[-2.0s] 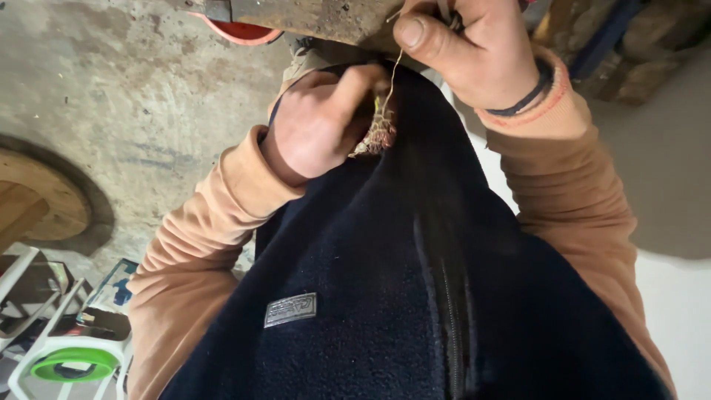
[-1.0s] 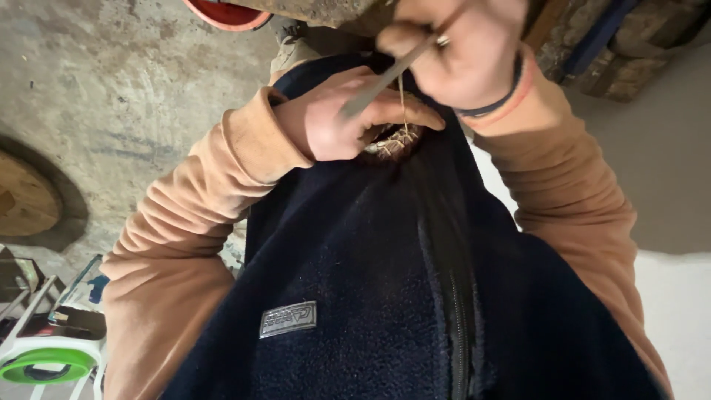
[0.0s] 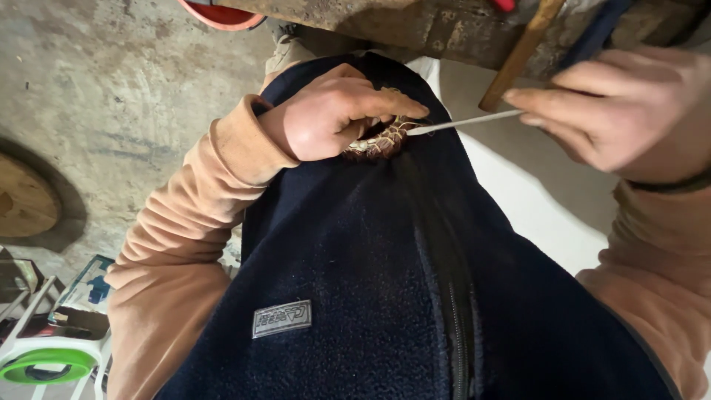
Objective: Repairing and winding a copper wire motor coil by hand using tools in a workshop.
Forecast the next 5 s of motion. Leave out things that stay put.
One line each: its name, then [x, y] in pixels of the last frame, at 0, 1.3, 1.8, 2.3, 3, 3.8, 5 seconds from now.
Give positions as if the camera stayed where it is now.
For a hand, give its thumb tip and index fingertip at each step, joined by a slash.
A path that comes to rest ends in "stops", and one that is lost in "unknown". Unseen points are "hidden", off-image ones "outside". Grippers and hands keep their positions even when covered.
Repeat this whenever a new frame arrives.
copper wire motor coil: [380, 133] [388, 142] [405, 124] [413, 139] [393, 124] [389, 130] [405, 92]
red-handled knife: [489, 118] [446, 119] [436, 136] [426, 153] [457, 121] [472, 125] hidden
left hand: [369, 126]/[421, 115] [386, 140]/[419, 134] [397, 111]/[417, 96] [407, 126]/[424, 120] [387, 95]/[413, 76] [375, 89]/[397, 61] [384, 77]/[395, 54]
right hand: [539, 132]/[519, 116] [461, 120]/[482, 97] [413, 145]/[415, 135] [414, 161]/[440, 139] [385, 157]/[406, 132] [380, 168]/[421, 139] [386, 136]/[413, 138]

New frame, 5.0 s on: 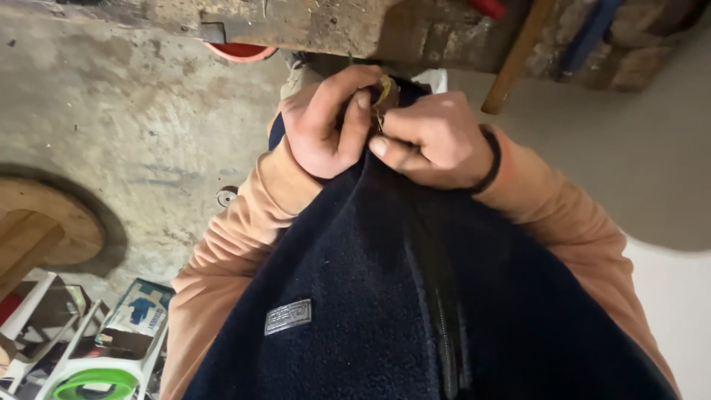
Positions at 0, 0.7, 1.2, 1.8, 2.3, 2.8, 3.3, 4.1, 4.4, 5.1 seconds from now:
copper wire motor coil: [382, 100] [397, 101] [383, 78] [316, 27] [350, 56] [385, 118] [381, 157] [386, 151] [382, 150] [400, 87]
red-handled knife: hidden [476, 56] hidden hidden hidden [486, 48] [492, 53] [492, 53] [492, 53] hidden
left hand: [362, 89]/[368, 67] [380, 80]/[391, 51] [364, 57]/[375, 31] outside [299, 18]/outside [356, 108]/[377, 77] [378, 155]/[398, 132] [320, 143]/[326, 140] [352, 150]/[352, 139] [360, 116]/[377, 105]
right hand: [376, 143]/[403, 142] [398, 183]/[433, 165] [392, 156]/[392, 141] [433, 150]/[422, 161] [432, 146]/[412, 148] [514, 54]/[498, 34] [397, 152]/[395, 129] [415, 146]/[408, 121] [408, 146]/[403, 123] [418, 96]/[414, 73]

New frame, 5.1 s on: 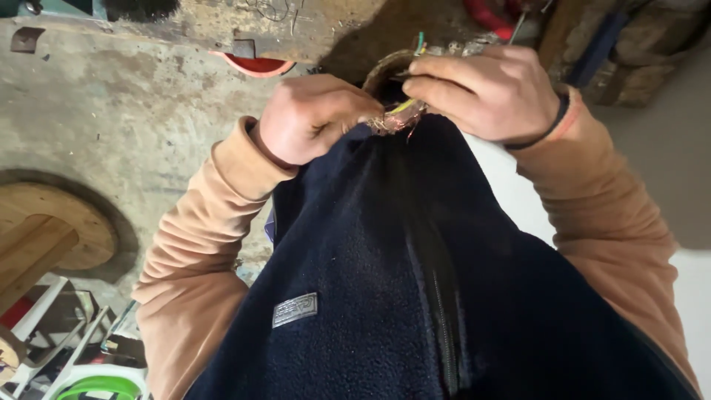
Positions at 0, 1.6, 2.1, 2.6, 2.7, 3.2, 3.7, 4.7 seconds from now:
copper wire motor coil: [397, 94] [337, 55] stops
red-handled pliers: [493, 16] hidden [446, 30] [379, 131] [369, 138] [353, 129] [360, 135] [337, 121]
left hand: [359, 123]/[375, 112] [318, 87]/[308, 87] [277, 128]/[281, 127] [292, 129]/[298, 123] [294, 129]/[301, 120] [299, 136]/[308, 119] [294, 137]/[307, 118] [301, 142]/[315, 120]
right hand: [414, 103]/[409, 81] [422, 54]/[423, 30] [441, 44]/[459, 29] [394, 163]/[372, 139] [390, 168]/[364, 141] [370, 163]/[342, 131] [384, 164]/[354, 132] [331, 144]/[331, 137]

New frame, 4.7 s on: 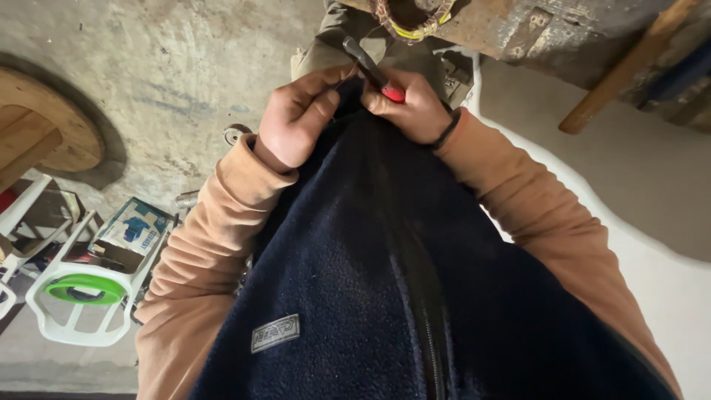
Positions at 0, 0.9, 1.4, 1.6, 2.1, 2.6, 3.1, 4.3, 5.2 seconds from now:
copper wire motor coil: [413, 13] [413, 13] [413, 13] [303, 37] [294, 29] [350, 181] [351, 206] [353, 207] [355, 193]
red-handled pliers: [378, 78] [484, 103] [471, 67] [463, 45] stops
right hand: [364, 102]/[363, 91] [461, 122]/[466, 76] [412, 31]/[425, 2] [304, 50]/[315, 20] [306, 60]/[321, 44] [384, 174]/[381, 154] [387, 213]/[385, 199] [401, 206]/[380, 199] [385, 199]/[395, 187]

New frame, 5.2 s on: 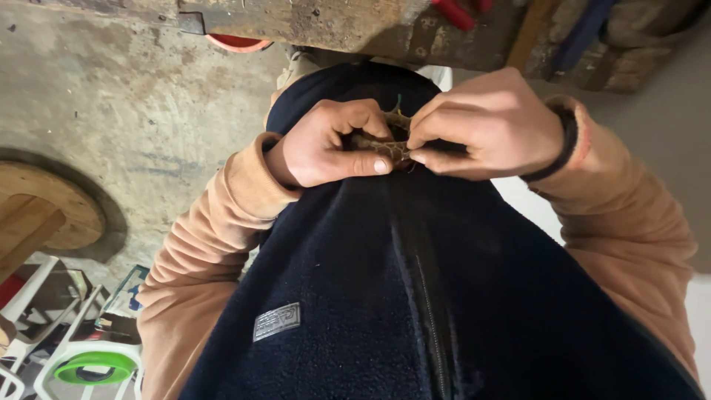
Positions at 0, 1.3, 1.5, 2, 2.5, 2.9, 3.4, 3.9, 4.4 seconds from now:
copper wire motor coil: [389, 144] [386, 151] [385, 150] [384, 154] [380, 152] [384, 148] [369, 146] [384, 151] [398, 149]
left hand: [387, 169]/[384, 150] [392, 180]/[391, 154] [391, 180]/[387, 155] [391, 184]/[389, 158] [391, 183]/[388, 155] [389, 178]/[382, 153] [379, 181]/[394, 148] [385, 183]/[388, 158] [386, 186]/[390, 159]
right hand: [414, 157]/[421, 142] [416, 161]/[418, 146] [413, 157]/[412, 147] [411, 158]/[407, 149] [399, 153]/[406, 144] [418, 159]/[407, 145] [401, 154]/[411, 128] [414, 146]/[400, 128] [405, 107]/[403, 100]

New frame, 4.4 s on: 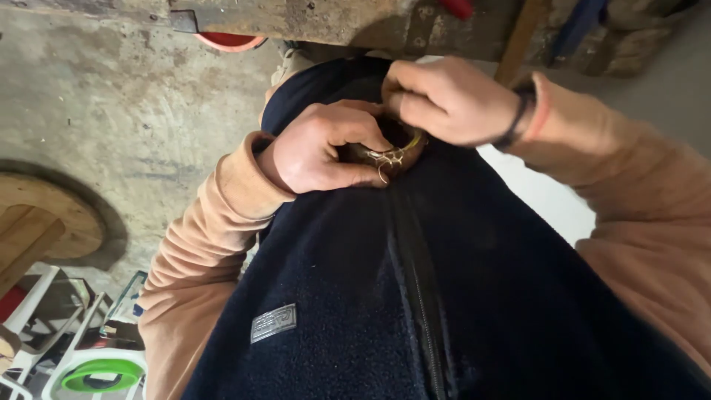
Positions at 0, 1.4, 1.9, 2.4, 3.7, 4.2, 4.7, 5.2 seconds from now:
copper wire motor coil: [389, 147] [367, 93] [352, 91] [356, 90] [364, 85] [363, 79] [370, 65] [393, 90]
left hand: [378, 185]/[381, 157] [337, 104]/[352, 81] [328, 82]/[354, 94] [332, 76]/[360, 95] [337, 86]/[362, 91] [339, 80]/[364, 82] [389, 116]/[380, 81] [383, 130]/[385, 114]
right hand: [394, 104]/[392, 97] [427, 97]/[443, 101] [367, 102]/[376, 80] [364, 95]/[382, 83] [367, 91]/[381, 86] [393, 107]/[403, 110] [455, 73]/[454, 100] [422, 19]/[417, 45]

